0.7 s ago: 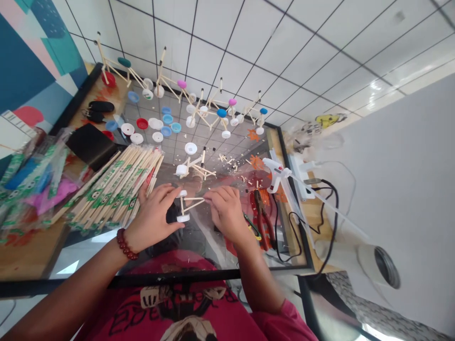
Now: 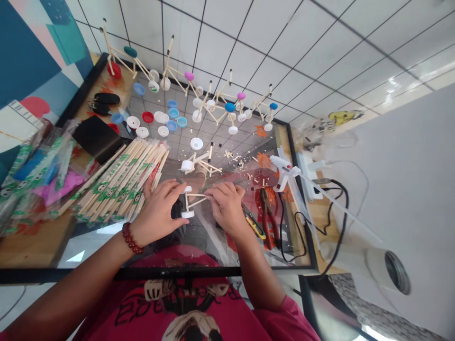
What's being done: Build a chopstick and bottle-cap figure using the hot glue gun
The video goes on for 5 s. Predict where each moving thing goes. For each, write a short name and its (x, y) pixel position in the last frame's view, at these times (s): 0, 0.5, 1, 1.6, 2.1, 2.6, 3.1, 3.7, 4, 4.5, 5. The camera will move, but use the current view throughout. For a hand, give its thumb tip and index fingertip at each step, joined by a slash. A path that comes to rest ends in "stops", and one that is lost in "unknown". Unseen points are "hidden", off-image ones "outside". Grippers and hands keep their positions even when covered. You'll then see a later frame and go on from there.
right hand: (209, 194)/(204, 198) (213, 193)/(203, 193) (217, 195)/(212, 196) (215, 190)/(209, 191) (215, 194)/(210, 196) (223, 199)/(208, 196) (220, 197)/(209, 198) (220, 199)/(209, 199) (221, 199)/(209, 197) (204, 195)/(199, 196) (206, 197)/(202, 202)

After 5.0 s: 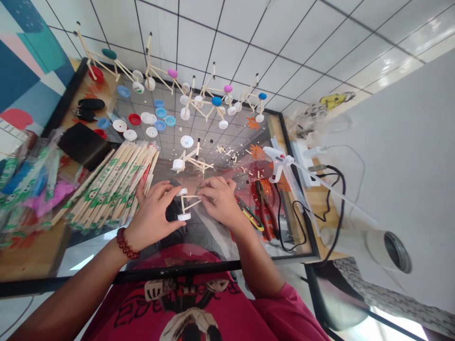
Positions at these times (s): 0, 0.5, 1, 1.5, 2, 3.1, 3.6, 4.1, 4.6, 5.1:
right hand: (201, 194)/(197, 200) (195, 197)/(190, 199) (210, 198)/(208, 194) (212, 197)/(208, 198) (213, 193)/(209, 195) (262, 167)/(279, 161) unknown

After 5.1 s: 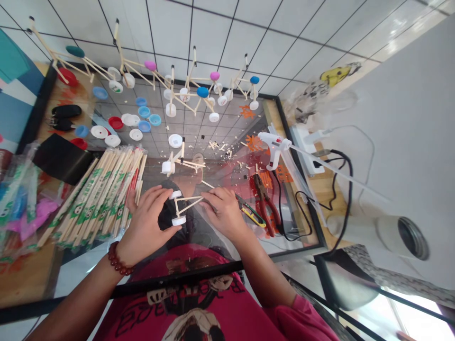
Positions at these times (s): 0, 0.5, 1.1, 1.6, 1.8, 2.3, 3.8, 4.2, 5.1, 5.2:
white hot glue gun: (274, 143) (274, 143) (274, 144) (301, 153) (256, 189) (201, 211) (205, 213) (215, 214) (284, 146) (280, 145)
right hand: (202, 201)/(199, 197) (209, 200)/(206, 196) (259, 155)/(271, 145) (284, 168)/(277, 165) (251, 201)/(247, 195) (213, 219)/(209, 207) (215, 222)/(212, 212) (221, 222)/(218, 212) (271, 151)/(274, 146) (269, 152)/(271, 146)

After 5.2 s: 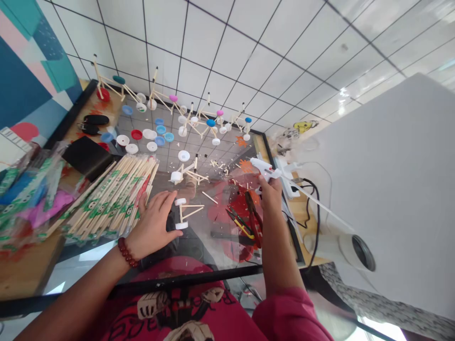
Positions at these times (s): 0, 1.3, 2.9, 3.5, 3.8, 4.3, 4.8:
white hot glue gun: (267, 170) (269, 168) (248, 163) stops
chopstick axle frame with two white cap wheels: (181, 213) (194, 216) stops
chopstick tricycle frame with white caps and black-tipped handlebar: (185, 171) (185, 171) (185, 171) (186, 171) (186, 172) (191, 166) (194, 162)
left hand: (177, 225)/(179, 194) (170, 183)/(165, 163) (181, 160)/(180, 138) (202, 191)/(207, 189) (212, 209)/(205, 191) (188, 190)/(187, 186) (192, 182)/(193, 181)
right hand: (258, 174)/(260, 170) (261, 174)/(265, 167) (204, 185)/(203, 177) (203, 181)/(201, 177) (201, 181)/(198, 179) (203, 184)/(201, 184) (198, 184)/(194, 185)

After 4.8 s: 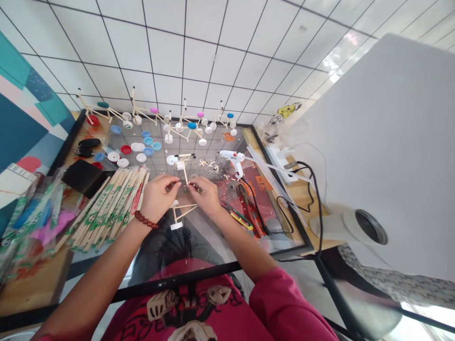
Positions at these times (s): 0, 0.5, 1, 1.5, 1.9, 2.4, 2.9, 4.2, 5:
left hand: (181, 184)/(182, 183) (186, 181)/(188, 183) (187, 181)/(192, 181) (183, 181)/(189, 181) (185, 181)/(191, 182) (183, 182)/(189, 184) (183, 181)/(187, 186) (184, 180)/(190, 183) (166, 174)/(170, 174)
right hand: (189, 185)/(185, 187) (190, 183)/(186, 184) (191, 183)/(186, 183) (190, 183)/(186, 183) (190, 183)/(186, 185) (190, 184)/(186, 185) (188, 184)/(184, 186) (189, 183)/(183, 184) (201, 186)/(200, 182)

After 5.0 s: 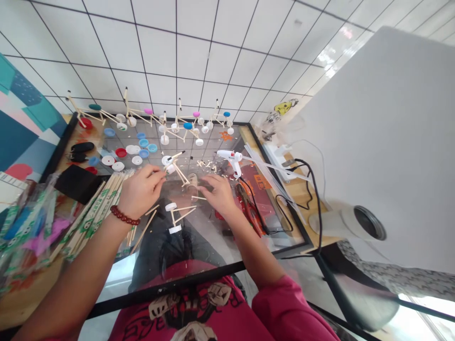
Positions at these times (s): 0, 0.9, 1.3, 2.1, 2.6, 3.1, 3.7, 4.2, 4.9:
white hot glue gun: (230, 157) (229, 159) (214, 189) (238, 182) (236, 182) (232, 182) (227, 183) (229, 180) (240, 159)
chopstick tricycle frame with white caps and black-tipped handlebar: (175, 167) (175, 167) (175, 167) (169, 157) (170, 157) (171, 157) (171, 157) (168, 159) (164, 159)
left hand: (162, 178)/(166, 177) (139, 202)/(145, 211) (147, 202)/(149, 208) (186, 180)/(188, 186) (185, 179)/(185, 187) (186, 177)/(184, 188) (184, 179)/(186, 187) (181, 176)/(182, 181) (183, 175)/(184, 179)
right hand: (198, 187)/(197, 183) (225, 166)/(227, 162) (215, 196)/(214, 193) (230, 188)/(226, 182) (229, 190)/(225, 183) (226, 190)/(224, 183) (222, 190)/(220, 184) (223, 187)/(222, 182) (235, 166)/(237, 162)

